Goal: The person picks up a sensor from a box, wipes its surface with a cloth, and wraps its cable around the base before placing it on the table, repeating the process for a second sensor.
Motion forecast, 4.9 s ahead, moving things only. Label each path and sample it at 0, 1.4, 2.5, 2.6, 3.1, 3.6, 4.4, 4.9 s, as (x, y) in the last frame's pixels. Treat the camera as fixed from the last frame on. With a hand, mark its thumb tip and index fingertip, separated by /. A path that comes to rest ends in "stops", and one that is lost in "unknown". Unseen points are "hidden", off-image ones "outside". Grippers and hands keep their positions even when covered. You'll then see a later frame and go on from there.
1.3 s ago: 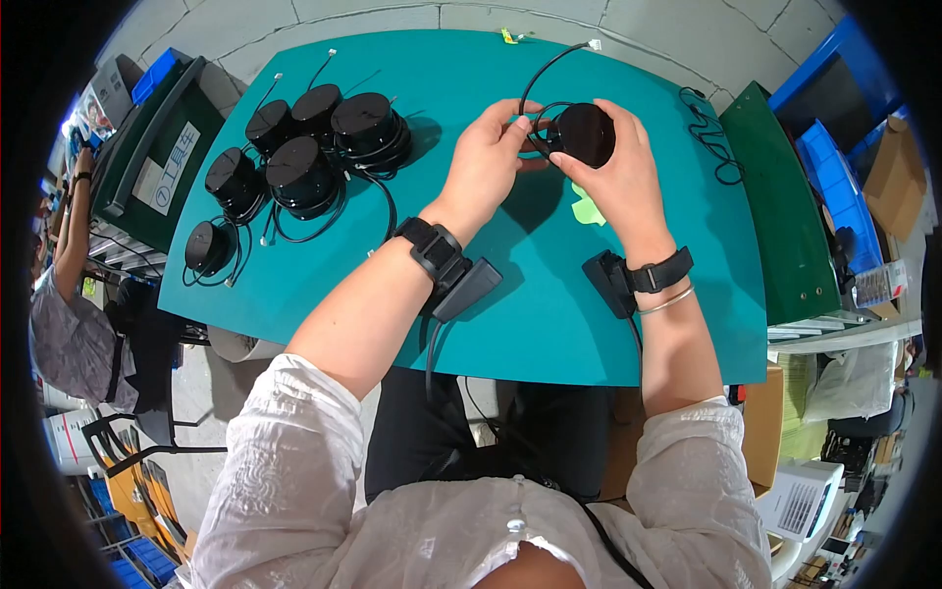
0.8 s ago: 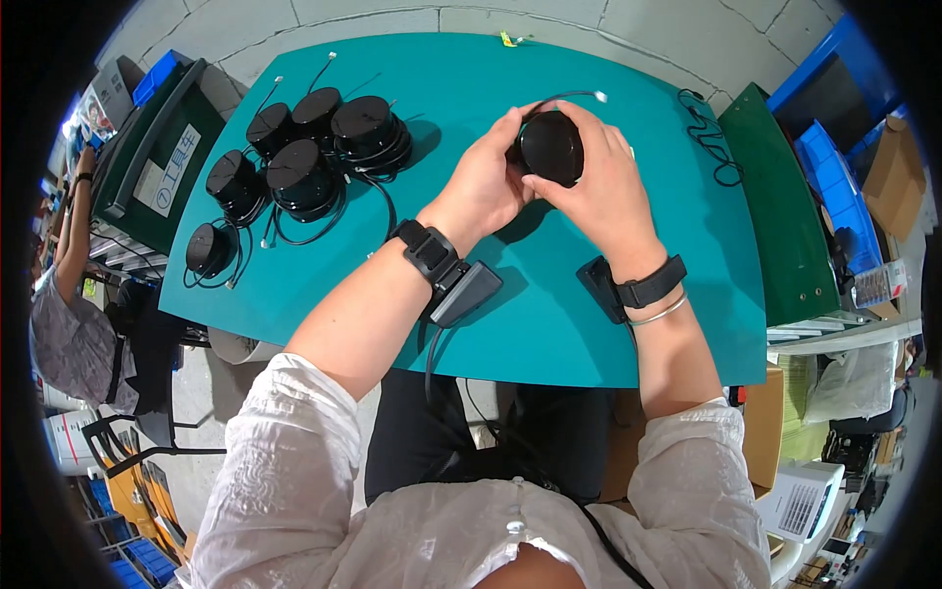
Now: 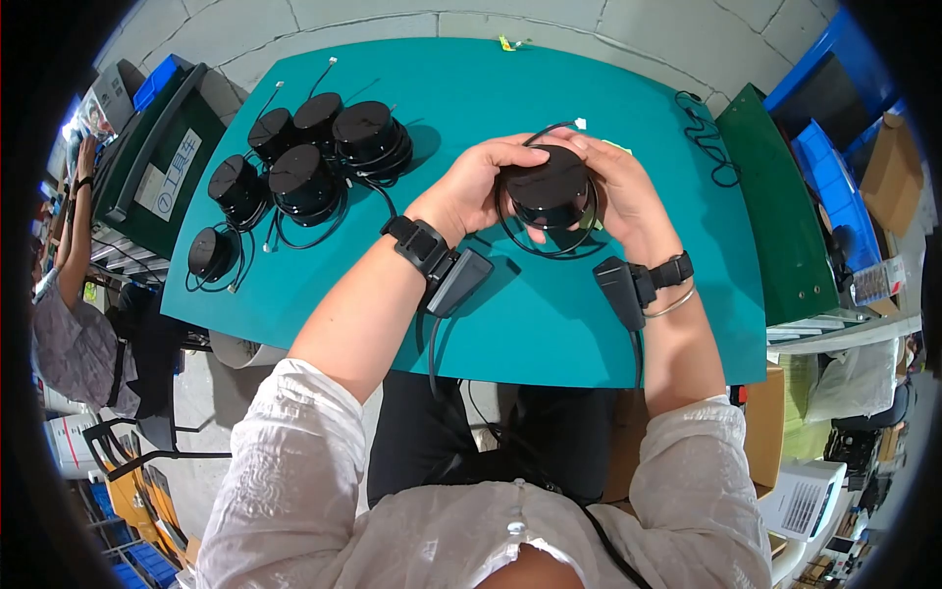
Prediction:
left hand: (535, 144)/(563, 145) (552, 152)/(573, 151) (557, 166)/(574, 164) stops
right hand: (580, 135)/(553, 135) (617, 124)/(605, 116) (593, 134)/(592, 130) (592, 135)/(592, 131) (590, 134)/(593, 135) (587, 135)/(594, 142) (597, 132)/(589, 127) (598, 131)/(590, 130)

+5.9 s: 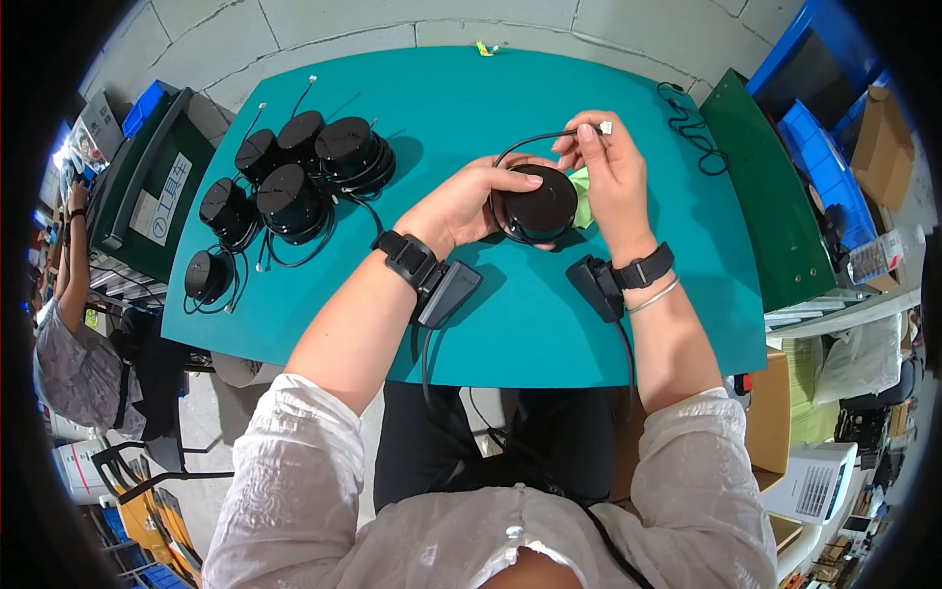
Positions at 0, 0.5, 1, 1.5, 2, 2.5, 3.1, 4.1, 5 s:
black round sensor with cable: (537, 203) (487, 143) (494, 154) (353, 122) (246, 286) (246, 267) hidden hidden (245, 275)
black round sensor with cable: (347, 149) (347, 149) (347, 149) (347, 149) (347, 149) (347, 149) (347, 149) (447, 125) (523, 138)
left hand: (537, 175)/(553, 165) (469, 119)/(484, 111) (485, 137)/(490, 119) (340, 113)/(332, 82) (232, 277)/(220, 253) (233, 258)/(218, 233) (300, 189)/(273, 150) (468, 148)/(465, 67) (481, 116)/(519, 129)
right hand: (585, 124)/(571, 131) (559, 168)/(562, 148) (554, 181)/(555, 159) (552, 179)/(552, 159) (548, 174)/(551, 157) (549, 174)/(552, 161) (554, 167)/(556, 165) (530, 144)/(531, 139) (551, 140)/(539, 117)

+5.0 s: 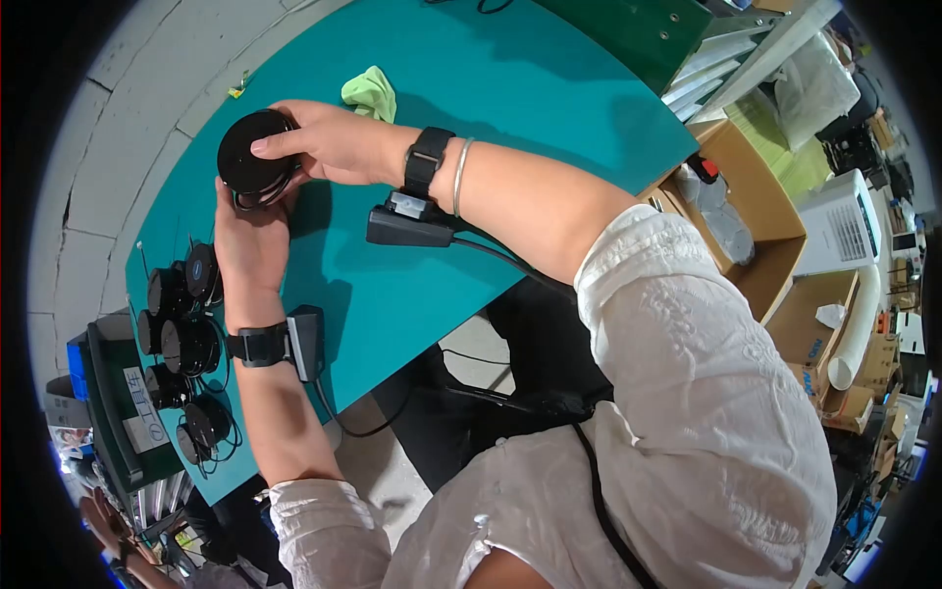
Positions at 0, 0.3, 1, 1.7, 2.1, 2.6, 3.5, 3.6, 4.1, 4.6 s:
black round sensor with cable: (259, 156) (263, 149) (251, 160) (255, 150) (266, 177) (287, 213) (245, 187) (237, 187) (234, 179) (247, 179)
left hand: (216, 178)/(257, 150) (223, 182)/(261, 173) (228, 179)/(247, 160) (253, 168)/(286, 166) (231, 181)/(259, 158) (245, 178)/(268, 176) (228, 190)/(241, 167) (217, 194)/(233, 171) (208, 191)/(228, 165) (212, 190)/(237, 163)
right hand: (255, 148)/(254, 130) (254, 145)/(254, 122) (254, 119)/(248, 120) (255, 131)/(269, 131) (279, 100)/(275, 133) (259, 199)/(265, 185) (290, 107)/(286, 127) (286, 113)/(287, 134) (282, 101)/(281, 121) (295, 84)/(290, 101)

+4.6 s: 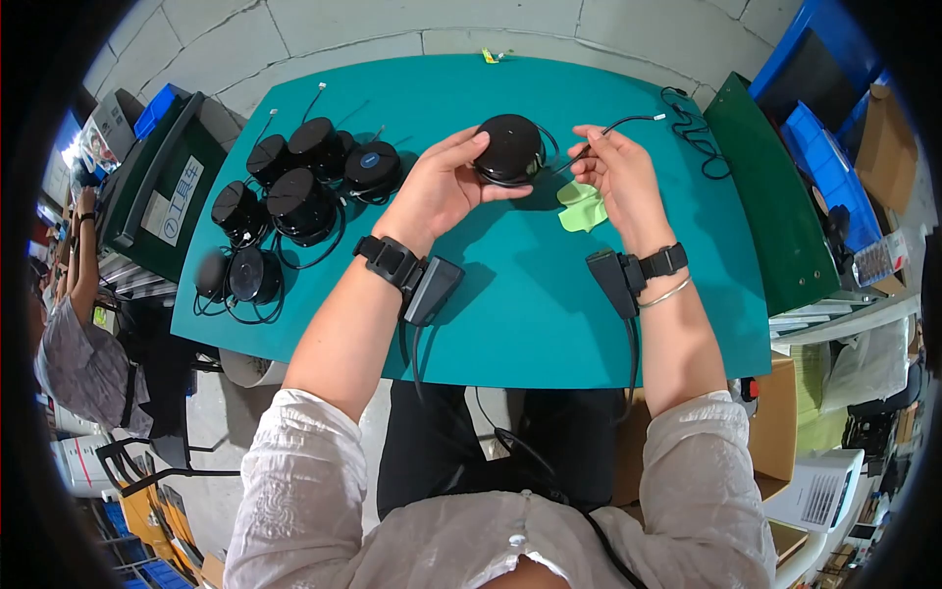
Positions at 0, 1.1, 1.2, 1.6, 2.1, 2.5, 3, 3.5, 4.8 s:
black round sensor with cable: (508, 150) (520, 205) (517, 210) (524, 178) (506, 179) (503, 168) (478, 153) (441, 142) (477, 153)
left hand: (480, 130)/(506, 130) (509, 143)/(510, 156) (515, 149)/(510, 161) (500, 134)/(547, 153) (489, 135)/(540, 148) (474, 122)/(522, 128) (443, 123)/(497, 120) (398, 119)/(433, 114) (436, 124)/(479, 120)
right hand: (596, 125)/(575, 130) (535, 151)/(515, 180) (528, 155)/(510, 183) (551, 136)/(530, 153) (568, 134)/(546, 152) (578, 136)/(563, 141) (571, 140)/(563, 145) (604, 201)/(592, 182) (596, 130)/(577, 140)

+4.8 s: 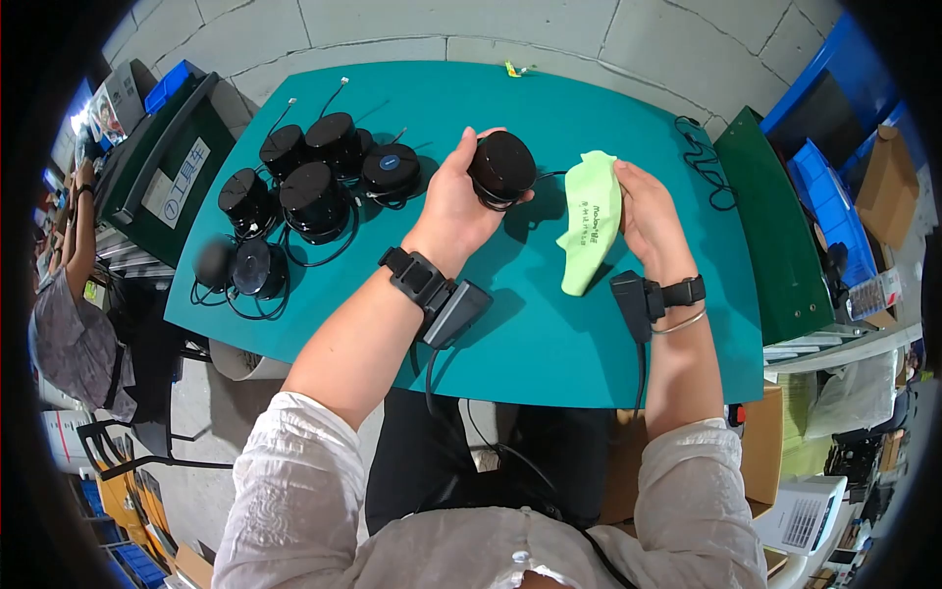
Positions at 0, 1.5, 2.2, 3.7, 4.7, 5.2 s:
black round sensor with cable: (502, 168) (511, 178) (516, 166) (542, 190) (501, 160) (513, 173)
light green cloth: (590, 218) (598, 183) (479, 216) (566, 194) (528, 230) (580, 163)
left hand: (464, 134)/(507, 135) (490, 134)/(532, 144) (487, 141)/(535, 162) (550, 172)/(554, 148) (468, 131)/(503, 121) (476, 144)/(522, 143)
right hand: (620, 157)/(599, 164) (632, 160)/(613, 151) (514, 236)/(485, 186) (564, 175)/(552, 162) (524, 201)/(510, 206) (582, 181)/(576, 140)

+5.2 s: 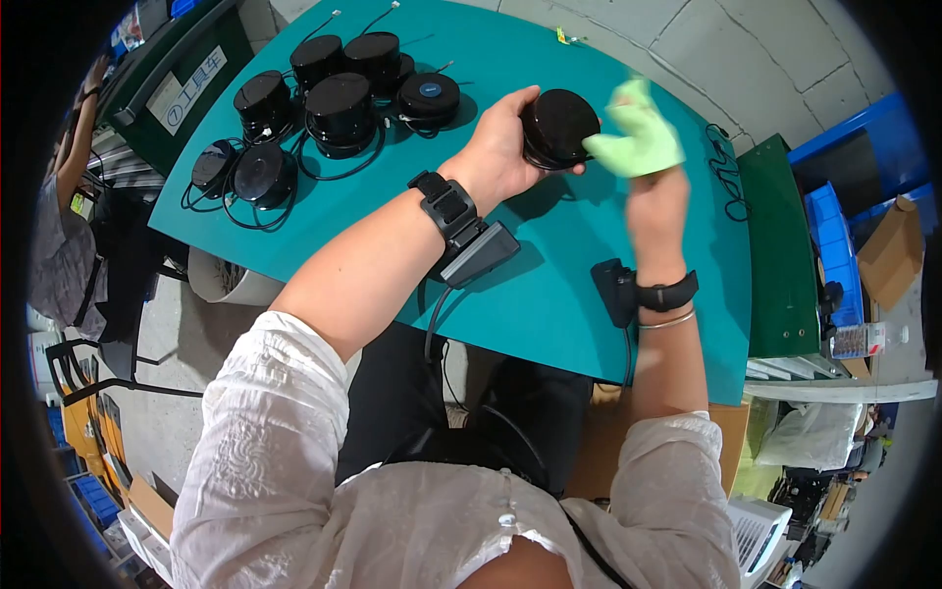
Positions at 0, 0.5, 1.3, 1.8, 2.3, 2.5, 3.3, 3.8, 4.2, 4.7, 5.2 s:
black round sensor with cable: (559, 128) (553, 147) (531, 97) (550, 115) (566, 152) (570, 167) stops
light green cloth: (636, 134) (585, 146) (633, 189) stops
left hand: (530, 91)/(575, 102) (549, 103)/(580, 119) (514, 64)/(570, 64) (538, 74)/(592, 85) (567, 100)/(612, 137) (579, 115)/(619, 154) (565, 108)/(607, 138) (566, 108)/(609, 137) (566, 109)/(609, 139) stops
right hand: (632, 152)/(636, 113) (578, 167)/(580, 115) (614, 159)/(617, 124) (663, 133)/(640, 127) (640, 138)/(627, 141) (644, 137)/(637, 133) (630, 137)/(623, 132) (639, 137)/(623, 134) (638, 136)/(623, 135) (623, 141)/(621, 132) (622, 140)/(617, 134)

